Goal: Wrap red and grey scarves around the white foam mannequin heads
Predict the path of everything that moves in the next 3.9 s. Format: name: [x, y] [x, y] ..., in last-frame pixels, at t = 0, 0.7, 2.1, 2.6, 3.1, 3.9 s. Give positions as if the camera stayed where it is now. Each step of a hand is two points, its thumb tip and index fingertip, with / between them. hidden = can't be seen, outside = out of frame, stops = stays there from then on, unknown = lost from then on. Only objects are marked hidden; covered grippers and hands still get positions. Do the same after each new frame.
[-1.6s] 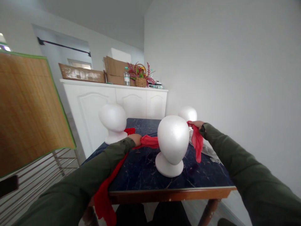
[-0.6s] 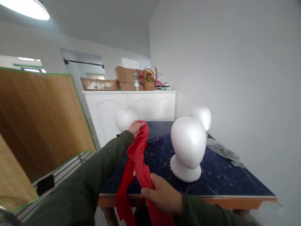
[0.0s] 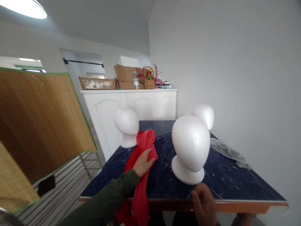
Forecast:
coral red scarf: [143, 173] [145, 162] stops
white foam mannequin head: [190, 148] [167, 137] [115, 137] stops
white foam mannequin head: [204, 118] [204, 118] [204, 118] [204, 118] [206, 129] [233, 159]
grey scarf: [225, 150] [225, 150] [225, 150] [226, 145] [228, 149] [242, 195]
left hand: [154, 158]/[153, 148] [172, 161]/[162, 142] [122, 166]/[106, 157] unknown
right hand: [190, 189]/[192, 192] [181, 164]/[176, 143] [184, 150]/[187, 142] [205, 139]/[207, 139] [209, 151]/[207, 149] [214, 220]/[208, 191]

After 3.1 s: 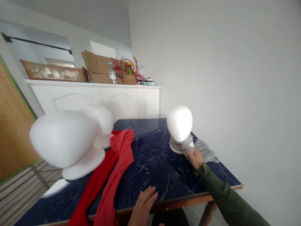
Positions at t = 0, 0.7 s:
white foam mannequin head: [180, 128] [190, 157]
grey scarf: [198, 148] [200, 194]
left hand: [159, 213]/[161, 189] [189, 185]/[184, 183]
right hand: [186, 149]/[184, 148] [185, 222]/[181, 192]

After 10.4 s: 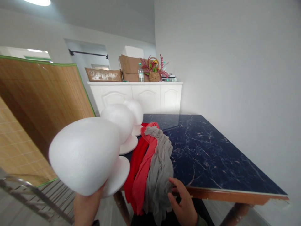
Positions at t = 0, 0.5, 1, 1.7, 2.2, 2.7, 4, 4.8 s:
white foam mannequin head: [90, 158] [90, 158] [89, 157] [89, 157] [89, 157] [89, 157] [89, 157] [82, 159]
left hand: [105, 178]/[94, 169] [106, 180]/[99, 173] [136, 215]/[127, 205] [179, 216]/[180, 208] [177, 220]/[177, 212] [176, 217]/[177, 203] [80, 205]/[72, 198] unknown

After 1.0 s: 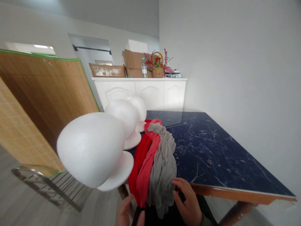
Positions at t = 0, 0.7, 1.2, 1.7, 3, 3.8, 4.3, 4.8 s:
white foam mannequin head: [95, 152] [95, 152] [95, 152] [95, 152] [95, 152] [89, 153] [202, 126] [203, 128]
left hand: [139, 207]/[131, 197] [181, 210]/[182, 203] [179, 214]/[180, 207] [178, 211]/[180, 198] [87, 195]/[80, 189] unknown
right hand: [176, 192]/[172, 184] [182, 194]/[175, 190] [181, 196]/[173, 193] [181, 193]/[175, 187] [142, 177]/[146, 155] [121, 199]/[135, 156] [194, 142]/[202, 135] [197, 150]/[211, 142]

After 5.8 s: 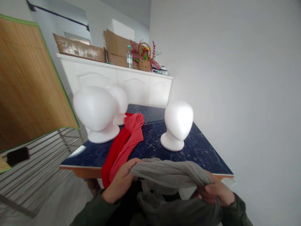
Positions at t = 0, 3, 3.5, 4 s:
grey scarf: [169, 176] [196, 116] [189, 146] [182, 150]
left hand: [141, 168]/[145, 168] [160, 81]/[165, 85] [159, 113]/[161, 115] [172, 143]/[175, 141]

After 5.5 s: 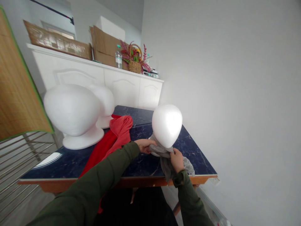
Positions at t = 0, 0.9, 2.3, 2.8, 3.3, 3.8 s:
white foam mannequin head: [166, 130] [166, 130] [166, 130] [183, 117] [180, 116] [179, 117]
grey scarf: [166, 156] [155, 152] [163, 162] [173, 158] [171, 152] [173, 145]
left hand: [157, 147]/[157, 146] [139, 143]/[147, 138] [153, 156]/[146, 143] unknown
right hand: [171, 152]/[168, 153] [172, 153]/[170, 153] [176, 153]/[180, 145] [177, 133]/[180, 126] [179, 129]/[181, 126] [171, 160]/[168, 153]

